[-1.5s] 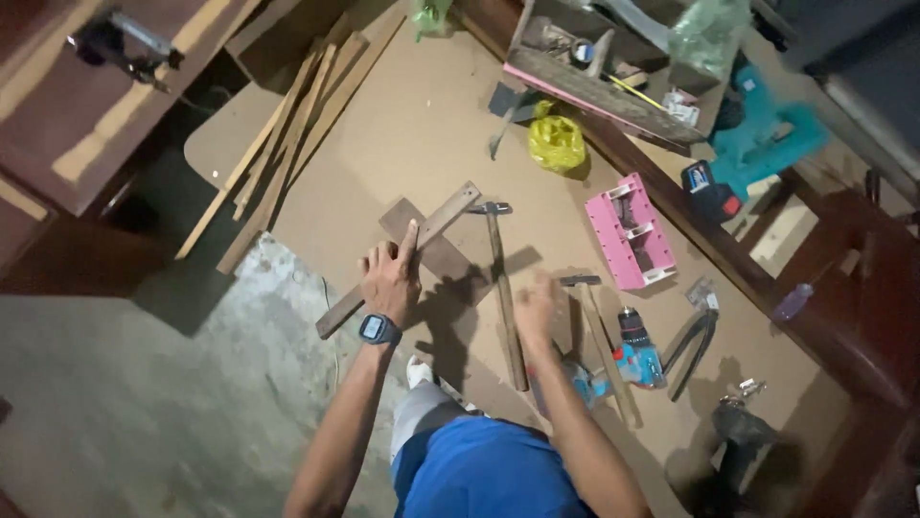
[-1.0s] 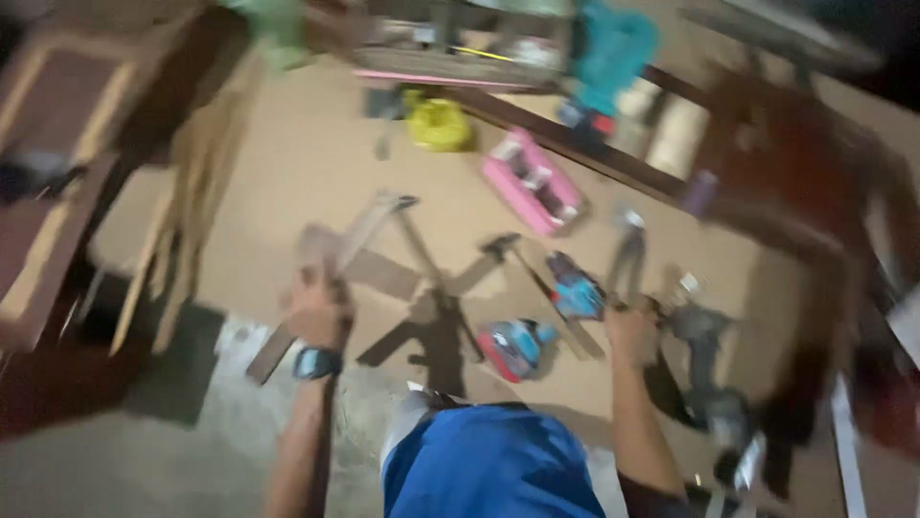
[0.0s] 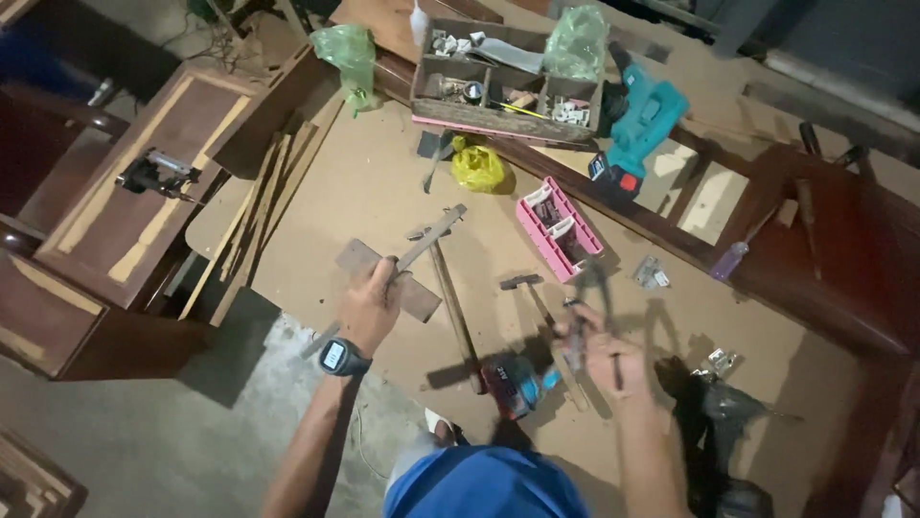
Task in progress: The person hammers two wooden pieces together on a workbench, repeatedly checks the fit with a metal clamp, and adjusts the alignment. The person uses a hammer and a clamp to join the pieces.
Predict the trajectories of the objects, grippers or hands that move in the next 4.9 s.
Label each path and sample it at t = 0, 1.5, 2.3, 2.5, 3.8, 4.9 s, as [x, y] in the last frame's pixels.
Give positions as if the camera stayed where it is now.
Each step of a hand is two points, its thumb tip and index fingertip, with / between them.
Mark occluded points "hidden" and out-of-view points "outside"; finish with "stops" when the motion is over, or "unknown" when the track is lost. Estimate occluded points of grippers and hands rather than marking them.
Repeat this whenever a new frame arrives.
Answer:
narrow dark wooden strip: [382, 282] [330, 266] [331, 267] [332, 268] [375, 265] [340, 378]
black metal pincers: [594, 314] [476, 312] [469, 304] [469, 308] [423, 248] [558, 285]
left hand: [399, 280]/[397, 267] [356, 263]/[355, 263] [361, 264]/[352, 267] [360, 263]/[350, 267] [378, 256]/[375, 241] [342, 349]/[350, 376]
right hand: [589, 339]/[566, 282] [527, 368]/[457, 282] [497, 362]/[456, 286] [471, 332]/[448, 313] [406, 274]/[397, 258] [555, 303]/[538, 280]

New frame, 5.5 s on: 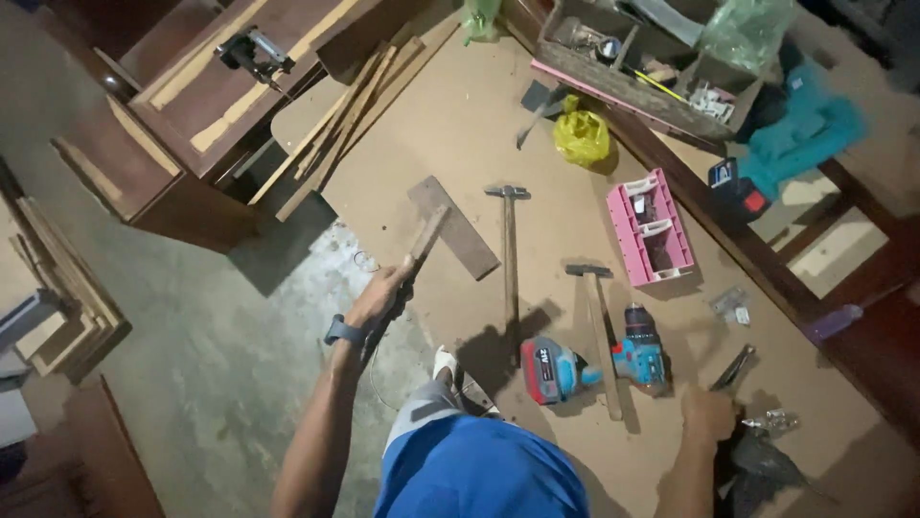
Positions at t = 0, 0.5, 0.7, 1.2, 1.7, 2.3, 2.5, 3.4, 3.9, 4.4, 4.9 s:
narrow dark wooden strip: [402, 285] [398, 268] [408, 263] [426, 241] [400, 221] [411, 232] [400, 232] [409, 258] [409, 256] [409, 251] [406, 248]
black metal pincers: [727, 378] [707, 395] stops
long wooden-handled hammer: [510, 276] [510, 276] [504, 267] [493, 255] [445, 234] [447, 233] [444, 227] [465, 244] [466, 235] [440, 223] [447, 230]
left hand: [415, 263]/[413, 286] [410, 224]/[427, 244] [420, 227]/[424, 243] [445, 215]/[443, 232] [441, 208]/[440, 211] [447, 211]/[444, 222] [439, 210]/[436, 222] [436, 220]/[434, 240] [437, 220]/[433, 241] [430, 213]/[431, 233] [430, 218]/[425, 231]
right hand: [705, 391]/[702, 403] [633, 355]/[636, 340] [512, 308]/[543, 297] [519, 278]/[518, 287] [474, 251]/[488, 255] [472, 255]/[487, 260] [473, 253]/[484, 249] [493, 254]/[485, 268] [498, 244]/[489, 256] [474, 240]/[485, 238] [474, 248]/[491, 246]

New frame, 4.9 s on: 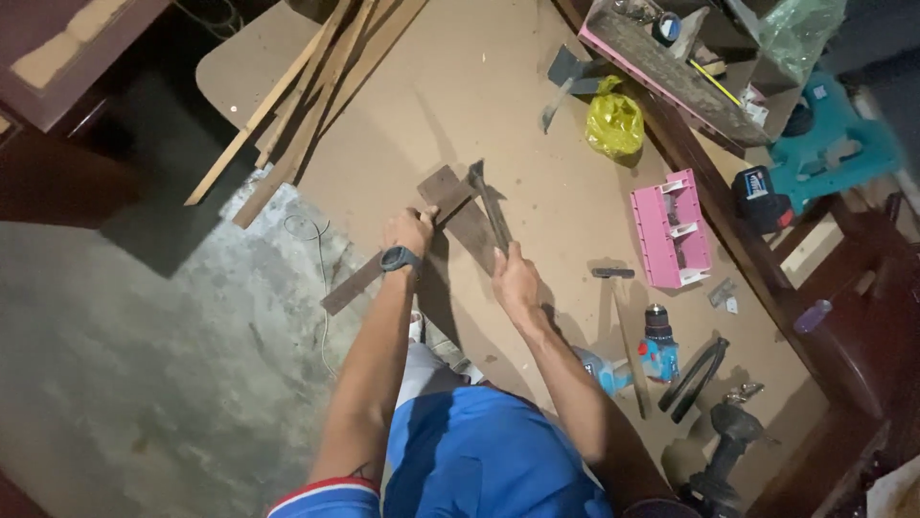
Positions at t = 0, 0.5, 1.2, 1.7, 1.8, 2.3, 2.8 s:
right hand: [500, 253]/[511, 246] [507, 237]/[512, 235] [510, 261]/[513, 273] [512, 251]/[510, 262] [501, 262]/[503, 273] [493, 253]/[508, 247] [504, 240]/[508, 247]

